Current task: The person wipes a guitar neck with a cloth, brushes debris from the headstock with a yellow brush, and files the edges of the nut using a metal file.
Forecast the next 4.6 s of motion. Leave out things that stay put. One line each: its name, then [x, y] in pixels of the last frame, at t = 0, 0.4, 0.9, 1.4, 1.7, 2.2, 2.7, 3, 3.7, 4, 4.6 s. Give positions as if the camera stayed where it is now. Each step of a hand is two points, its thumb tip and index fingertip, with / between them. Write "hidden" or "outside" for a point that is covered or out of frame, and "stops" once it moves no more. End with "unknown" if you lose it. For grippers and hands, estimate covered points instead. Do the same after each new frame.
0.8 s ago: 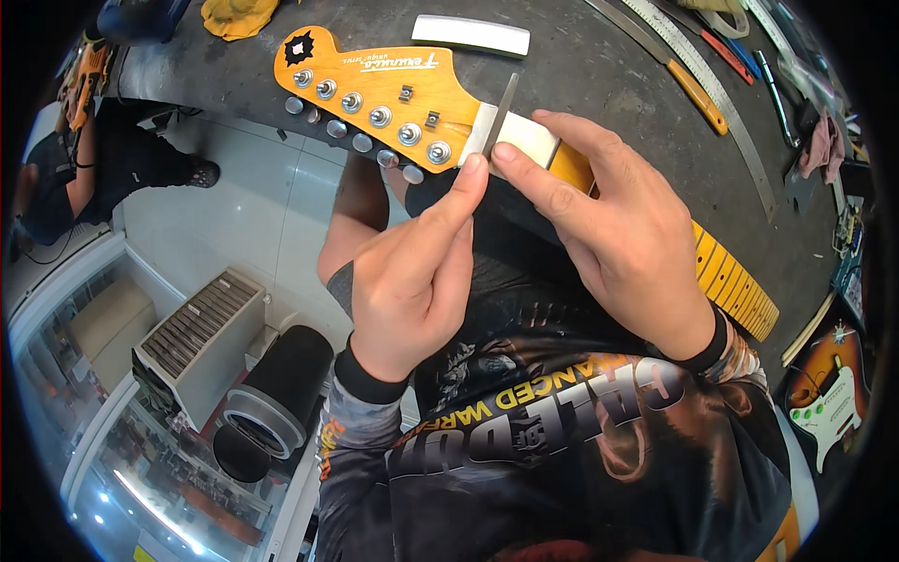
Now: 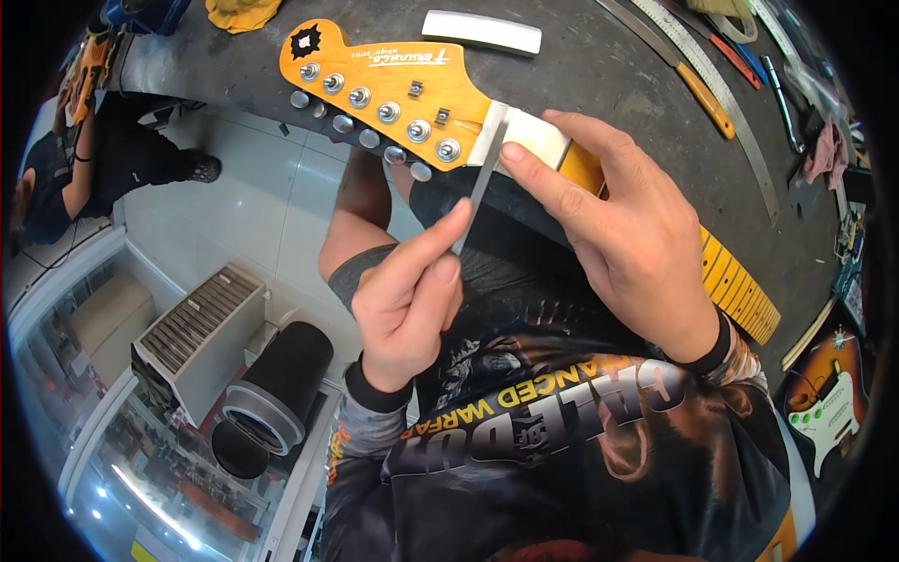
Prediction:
slim metal file: [482, 183] [502, 137] [518, 101] [435, 150] [456, 161] [475, 189] [476, 119] [468, 200] [482, 152] [478, 170] [464, 190]
left hand: [447, 259]/[458, 199] [449, 248]/[462, 186] [457, 208]/[470, 142] [427, 234]/[405, 180] [431, 224]/[430, 175] [441, 281]/[464, 221] [445, 227]/[464, 162] [431, 284]/[455, 232] [434, 257]/[465, 197] [433, 268]/[469, 207] [430, 283]/[457, 223]
right hand: [578, 194]/[509, 148] [577, 194]/[511, 149] [567, 200]/[516, 153] [557, 193]/[505, 126] [559, 199]/[511, 134] [573, 214]/[520, 157] stops

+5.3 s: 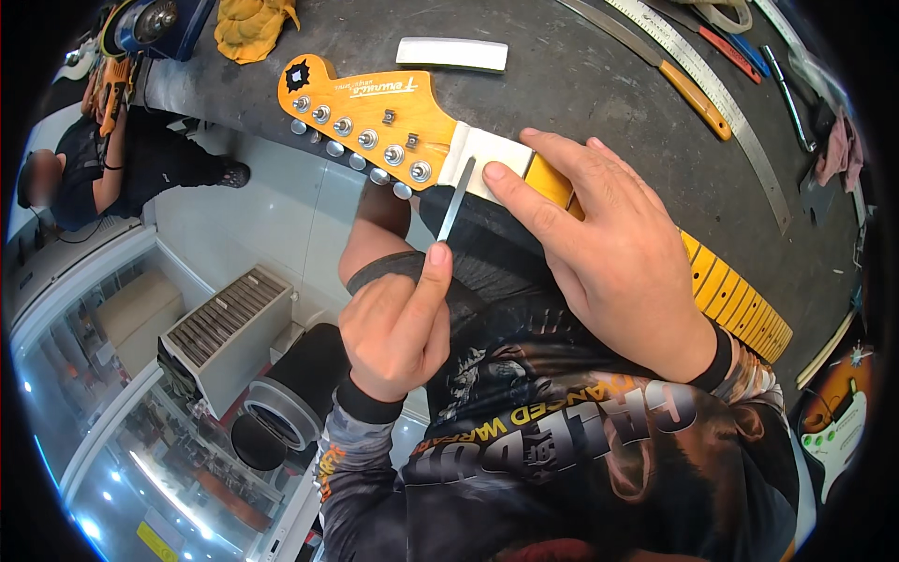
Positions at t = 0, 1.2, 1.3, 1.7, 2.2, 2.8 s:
slim metal file: [457, 201] [462, 128] [442, 160] [459, 196] [456, 202] [449, 119]
left hand: [425, 285]/[439, 236] [437, 230]/[447, 188] [424, 248]/[434, 209] [428, 277]/[447, 227] [421, 278]/[438, 237] [431, 223]/[437, 178]

